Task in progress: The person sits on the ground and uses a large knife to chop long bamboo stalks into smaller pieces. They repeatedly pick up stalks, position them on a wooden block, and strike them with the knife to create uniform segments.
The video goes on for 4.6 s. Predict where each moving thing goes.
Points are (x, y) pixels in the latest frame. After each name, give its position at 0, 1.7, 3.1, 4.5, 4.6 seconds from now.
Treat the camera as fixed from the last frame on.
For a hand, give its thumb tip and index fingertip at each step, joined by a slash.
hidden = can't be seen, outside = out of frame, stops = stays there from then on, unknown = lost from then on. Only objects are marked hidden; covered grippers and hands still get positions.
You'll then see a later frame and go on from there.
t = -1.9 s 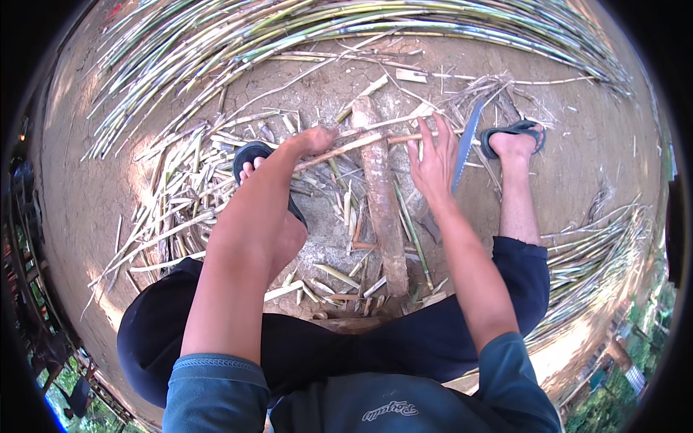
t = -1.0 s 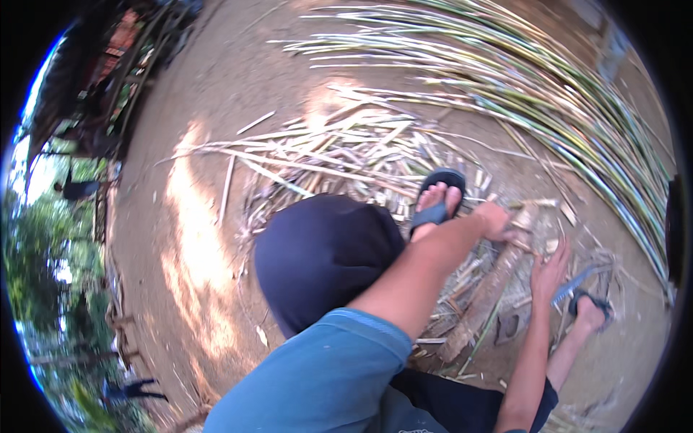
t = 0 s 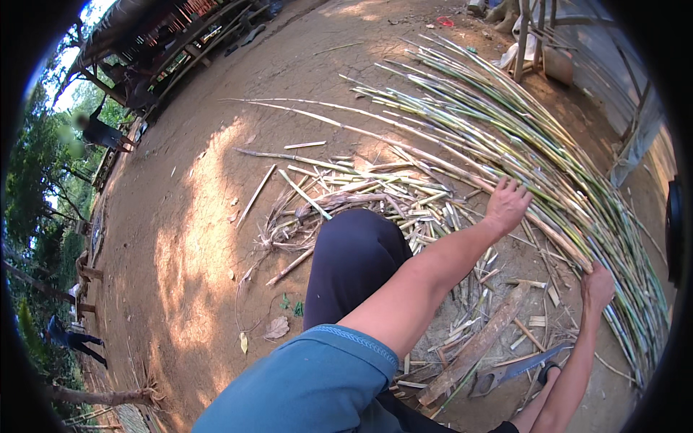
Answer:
thick pale green bamboo stalk: hidden hidden (593, 283) (570, 334) (565, 336)
thin beige bamboo cane: hidden hidden outside (505, 403) (505, 403)
left hand: (523, 201)/(524, 197) (519, 297)/(527, 295) (580, 280)/(583, 265) (303, 175)/(284, 156) (290, 165)/(271, 149)
right hand: (590, 267)/(593, 270) outside outside (624, 360)/(620, 347) (623, 356)/(619, 348)

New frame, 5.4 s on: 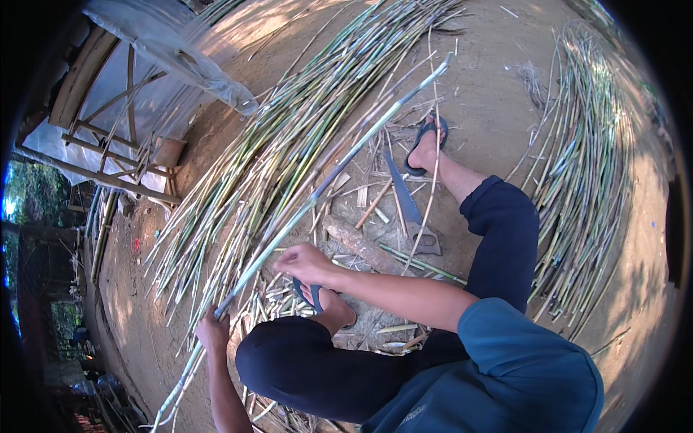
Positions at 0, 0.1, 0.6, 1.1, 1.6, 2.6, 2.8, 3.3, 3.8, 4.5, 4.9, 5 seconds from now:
hand saw with wooden handle: (409, 206) (409, 206) (409, 206) (409, 206) (409, 206) (413, 212) (422, 202) (408, 249) (384, 239) (387, 252) (382, 248) (383, 249)
thick pale green bamboo stalk: (292, 222) (297, 231) (286, 241) (312, 274) (309, 251) (310, 286) (315, 276) (322, 274) stops
slender pale tan bamboo stalk: (298, 193) (298, 198) (224, 221) (204, 239) (256, 222) hidden hidden hidden hidden hidden hidden hidden
thin beige bamboo cane: (433, 189) (433, 189) (337, 187) (345, 152) stops
left hand: (225, 316)/(217, 311) (222, 334)/(216, 330) (191, 379)/(187, 381) (207, 379)/(206, 386) (231, 358)/(220, 343) (355, 231)/(340, 228) (352, 226)/(336, 223) (364, 232)/(355, 227) (350, 222)/(344, 219) (349, 220)/(347, 218) stops
right hand: (284, 258)/(293, 250) (371, 226)/(388, 215) (332, 152)/(337, 154) (381, 161)/(340, 169) (328, 211)/(325, 219) (426, 252)/(430, 243) (428, 228)/(438, 221) (430, 277)/(432, 270) (418, 274)/(420, 272) (423, 288)/(425, 289) stops

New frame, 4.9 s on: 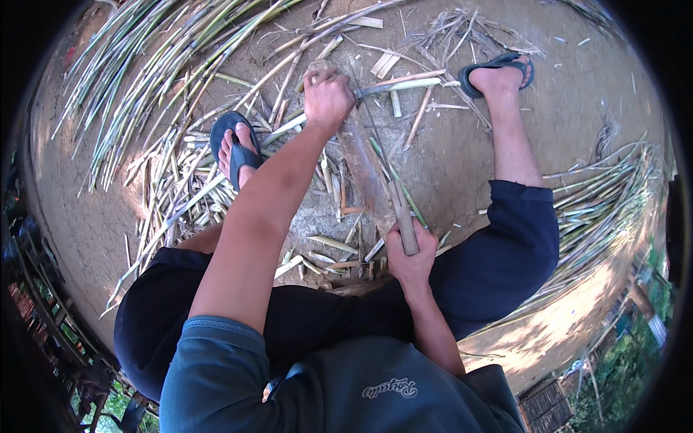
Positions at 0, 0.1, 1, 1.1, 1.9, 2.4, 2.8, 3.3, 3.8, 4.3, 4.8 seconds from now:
hand saw with wooden handle: (388, 171) (388, 173) (382, 151) (394, 195) (395, 193) (397, 186) (387, 152) (398, 176) (387, 139) (403, 177) (414, 197)
left hand: (343, 85)/(347, 79) (343, 86)/(346, 80) (345, 85)/(346, 79) (344, 83)/(344, 78) (338, 79)/(333, 69) (338, 80)/(333, 70) (341, 84)/(335, 73) (337, 77)/(327, 66) (340, 82)/(331, 68) (337, 77)/(327, 65) (334, 78)/(324, 66)
right hand: (396, 236)/(395, 238) (397, 242)/(396, 243) (392, 213)/(391, 215) (403, 259)/(402, 256) (403, 252)/(403, 245) (401, 233)/(402, 230) (385, 211)/(388, 210) (396, 227)/(399, 226) (390, 207)/(396, 210) (399, 239)/(403, 236) (403, 252)/(408, 251)

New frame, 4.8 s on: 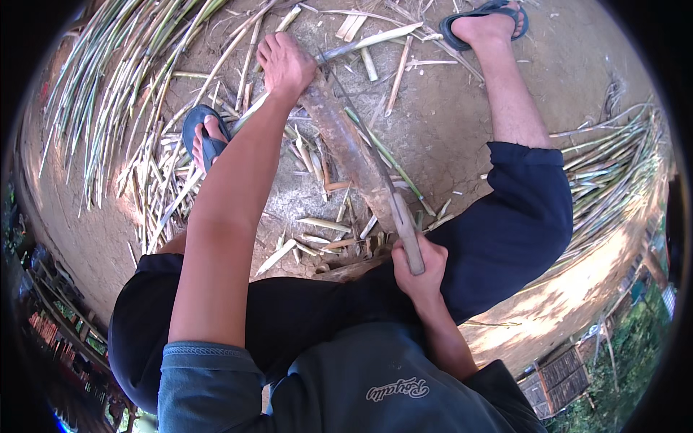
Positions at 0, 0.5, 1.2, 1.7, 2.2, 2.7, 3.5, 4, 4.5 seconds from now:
hand saw with wooden handle: (383, 173) (356, 120) (346, 110) (365, 128) (384, 169) (376, 148) (463, 197) (412, 173) (379, 156)
thick pale green bamboo stalk: (244, 118) (245, 118) (261, 97) (244, 121) (244, 116) (246, 119) (254, 111) (239, 126) (242, 127)
left hand: (301, 50)/(288, 40) (304, 53)/(294, 43) (398, 42)/(382, 40) (396, 45)/(387, 44) (390, 31)/(382, 33) (394, 34)/(385, 34) (378, 44)/(357, 28) (292, 83)/(284, 78) (294, 71)/(286, 90)
right hand: (390, 232)/(395, 231) (370, 187)/(377, 186) (361, 172)/(365, 166) (369, 177)/(372, 175) (397, 226)/(398, 221) (390, 202)/(391, 200) (447, 275)/(443, 274) (420, 257)/(420, 257) (405, 224)/(405, 227)

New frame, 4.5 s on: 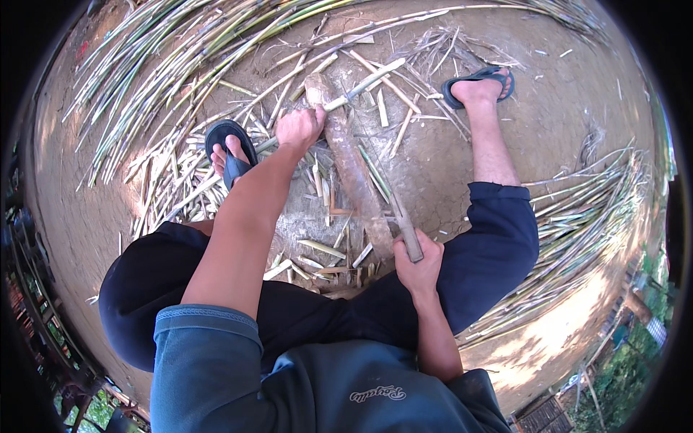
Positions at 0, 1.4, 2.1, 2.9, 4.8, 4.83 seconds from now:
hand saw with wooden handle: (386, 182) (399, 143) (389, 140) (381, 139) (426, 164) (432, 164)
left hand: (320, 108)/(308, 123) (323, 110)/(311, 125) (322, 109)/(310, 126) (314, 118)/(315, 113) (221, 51)/(213, 48) (217, 50)/(209, 47)
right hand: (402, 239)/(402, 243) (430, 197)/(430, 199) (412, 189)/(413, 192) (402, 197)/(404, 204) (406, 207)/(410, 205) (409, 207)/(413, 205)

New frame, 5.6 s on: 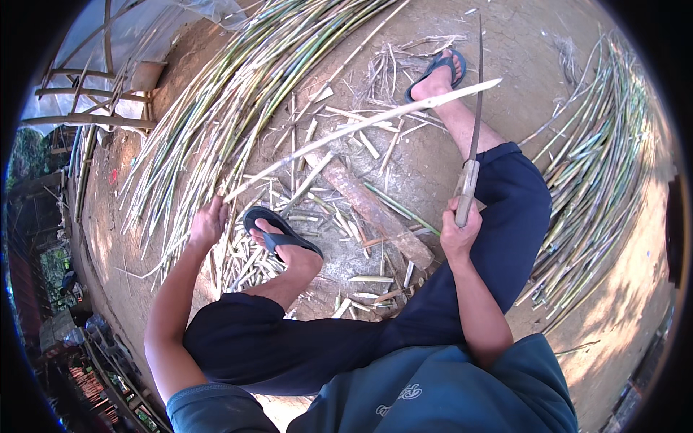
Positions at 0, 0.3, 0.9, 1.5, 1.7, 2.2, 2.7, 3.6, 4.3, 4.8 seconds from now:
hand saw with wooden handle: (475, 141) (477, 139) (443, 152) (399, 196) (404, 200) (410, 201) (406, 198) (392, 177) (390, 172) (378, 154)
slender pale tan bamboo stalk: (276, 166) (261, 192) (269, 216) (275, 209) (289, 202) stops
left hand: (223, 203)/(220, 204) (225, 222)/(220, 221) (242, 214)/(243, 210) (335, 155)/(330, 153) (350, 160)/(343, 151) (359, 150)/(348, 155) (357, 147)/(351, 156) (358, 152)/(352, 155) stops
right hand: (450, 211)/(455, 207) (452, 208)/(456, 205) (440, 213)/(442, 211) (418, 236)/(430, 242) (419, 233)/(429, 241) (425, 234)/(440, 245) (418, 229)/(432, 240) (407, 210)/(416, 217) (405, 203)/(412, 211) (395, 181)/(401, 188)

